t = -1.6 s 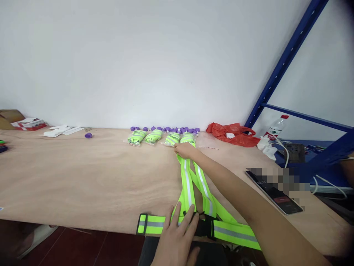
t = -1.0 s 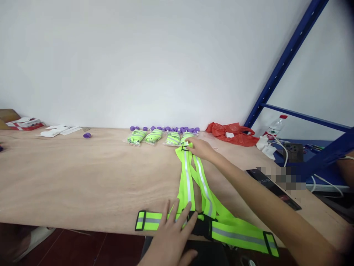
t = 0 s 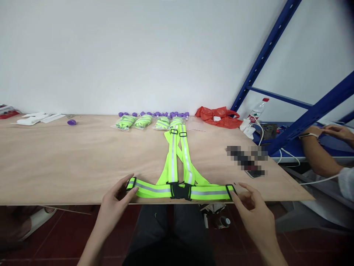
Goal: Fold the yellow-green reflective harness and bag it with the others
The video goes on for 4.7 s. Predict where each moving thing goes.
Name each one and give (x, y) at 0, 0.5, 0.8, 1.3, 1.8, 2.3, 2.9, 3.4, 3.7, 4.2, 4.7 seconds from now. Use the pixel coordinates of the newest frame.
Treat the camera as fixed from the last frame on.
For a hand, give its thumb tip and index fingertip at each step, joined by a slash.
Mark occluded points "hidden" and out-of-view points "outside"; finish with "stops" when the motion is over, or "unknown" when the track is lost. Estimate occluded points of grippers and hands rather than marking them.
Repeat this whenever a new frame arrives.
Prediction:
yellow-green reflective harness: (180, 171) (178, 168) (180, 166) (180, 165) (176, 163) (176, 162) (180, 162) (178, 161) (178, 159) (178, 159) (179, 162)
left hand: (136, 186)/(133, 175) (149, 176)/(143, 157) (199, 189)/(207, 179) (193, 195)/(195, 191) (184, 191)/(191, 188) (182, 190)/(191, 188) (189, 208)/(193, 186) (186, 214)/(190, 191) (193, 221)/(194, 196) (164, 191)/(171, 181) (170, 195)/(172, 191)
right hand: (230, 192)/(235, 185) (172, 208)/(168, 190) (167, 213)/(168, 197) (215, 215)/(207, 202) (222, 202)/(216, 186) (226, 200)/(216, 183) (216, 177)/(209, 164) (161, 193)/(163, 188) (162, 192)/(154, 178) (169, 185)/(155, 170) (186, 192)/(178, 180)

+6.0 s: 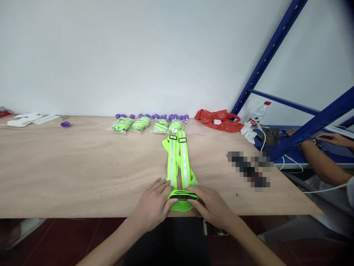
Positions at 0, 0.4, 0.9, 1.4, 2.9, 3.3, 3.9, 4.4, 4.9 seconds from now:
yellow-green reflective harness: (180, 176) (178, 165) (178, 165) (180, 173) (179, 174) (176, 176) (176, 180) (177, 174) (179, 165)
left hand: (175, 198)/(175, 191) (176, 173)/(173, 184) (183, 185)/(173, 181) (186, 207)/(178, 184) (182, 173)/(179, 178) (177, 173)/(185, 166) (177, 176)/(185, 172) (183, 168)/(181, 174) (173, 165)/(181, 164)
right hand: (189, 197)/(184, 193) (186, 178)/(188, 181) (185, 178)/(184, 180) (184, 198)/(182, 183) (184, 178)/(183, 176) (179, 192)/(176, 184) (179, 202)/(173, 187) (183, 188)/(177, 180) (180, 163)/(178, 164)

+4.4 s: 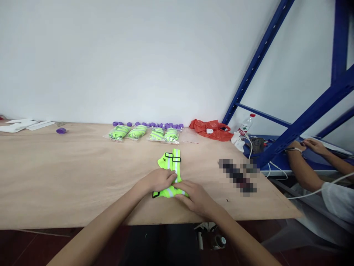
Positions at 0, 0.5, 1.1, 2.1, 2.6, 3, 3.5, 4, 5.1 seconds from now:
yellow-green reflective harness: (171, 180) (173, 172) (170, 171) (169, 165) (168, 162) (169, 162) (168, 159) (169, 151) (172, 150)
left hand: (176, 175)/(175, 181) (167, 172)/(175, 171) (179, 165)/(184, 161) (176, 158)/(183, 156) (177, 147)/(182, 150) (173, 156)/(181, 153) (177, 150)/(180, 152) (171, 137)/(174, 142) (171, 157)/(172, 144)
right hand: (176, 194)/(171, 186) (174, 170)/(172, 171) (171, 181)/(169, 174) (170, 163)/(173, 166) (168, 158)/(171, 157) (172, 156)/(173, 159) (172, 161)/(170, 158) (172, 146)/(169, 145) (171, 158)/(172, 143)

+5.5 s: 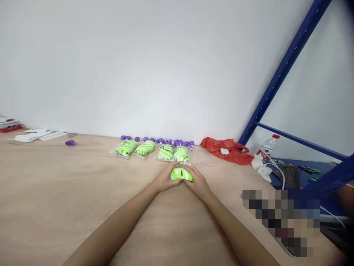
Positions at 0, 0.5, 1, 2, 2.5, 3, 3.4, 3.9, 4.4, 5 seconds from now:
left hand: (182, 180)/(181, 162) (184, 174)/(181, 164) (182, 169)/(178, 164) (183, 170)/(180, 166) (183, 171)/(180, 165) (181, 170)/(183, 162) (188, 178)/(184, 163) (188, 179)/(187, 173) (188, 178)/(185, 164) (188, 181)/(184, 161)
right hand: (184, 178)/(182, 167) (185, 174)/(186, 167) (184, 173)/(185, 166) (185, 172)/(184, 167) (182, 174)/(181, 165) (188, 172)/(185, 166) (186, 173)/(182, 166) (189, 171)/(182, 167) stops

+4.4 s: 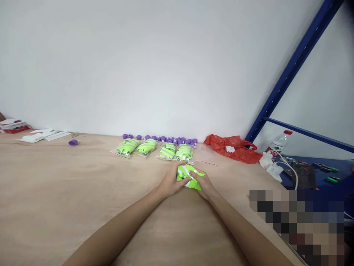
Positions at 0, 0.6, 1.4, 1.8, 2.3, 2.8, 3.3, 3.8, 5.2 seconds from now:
left hand: (190, 179)/(187, 164) (190, 182)/(186, 161) (189, 176)/(187, 174) (189, 178)/(188, 175) (188, 177)/(184, 162) (188, 176)/(187, 173) (188, 176)/(188, 169) (188, 176)/(188, 167) (187, 173)/(186, 173)

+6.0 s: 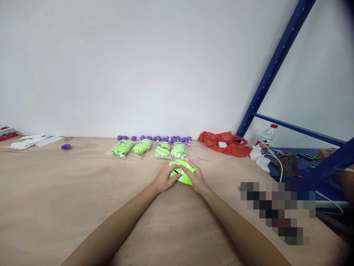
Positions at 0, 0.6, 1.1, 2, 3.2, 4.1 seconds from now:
yellow-green reflective harness: (183, 172) (184, 170) (183, 169) (181, 171) (217, 161) (216, 162)
left hand: (181, 174)/(182, 165) (180, 173)/(178, 159) (182, 174)/(180, 166) (183, 175)/(179, 168) (199, 165)/(201, 161) (197, 162)/(204, 158)
right hand: (181, 166)/(180, 161) (185, 165)/(184, 160) (184, 165)/(184, 162) (180, 169)/(179, 168) (222, 156)/(219, 156) (220, 157)/(217, 156)

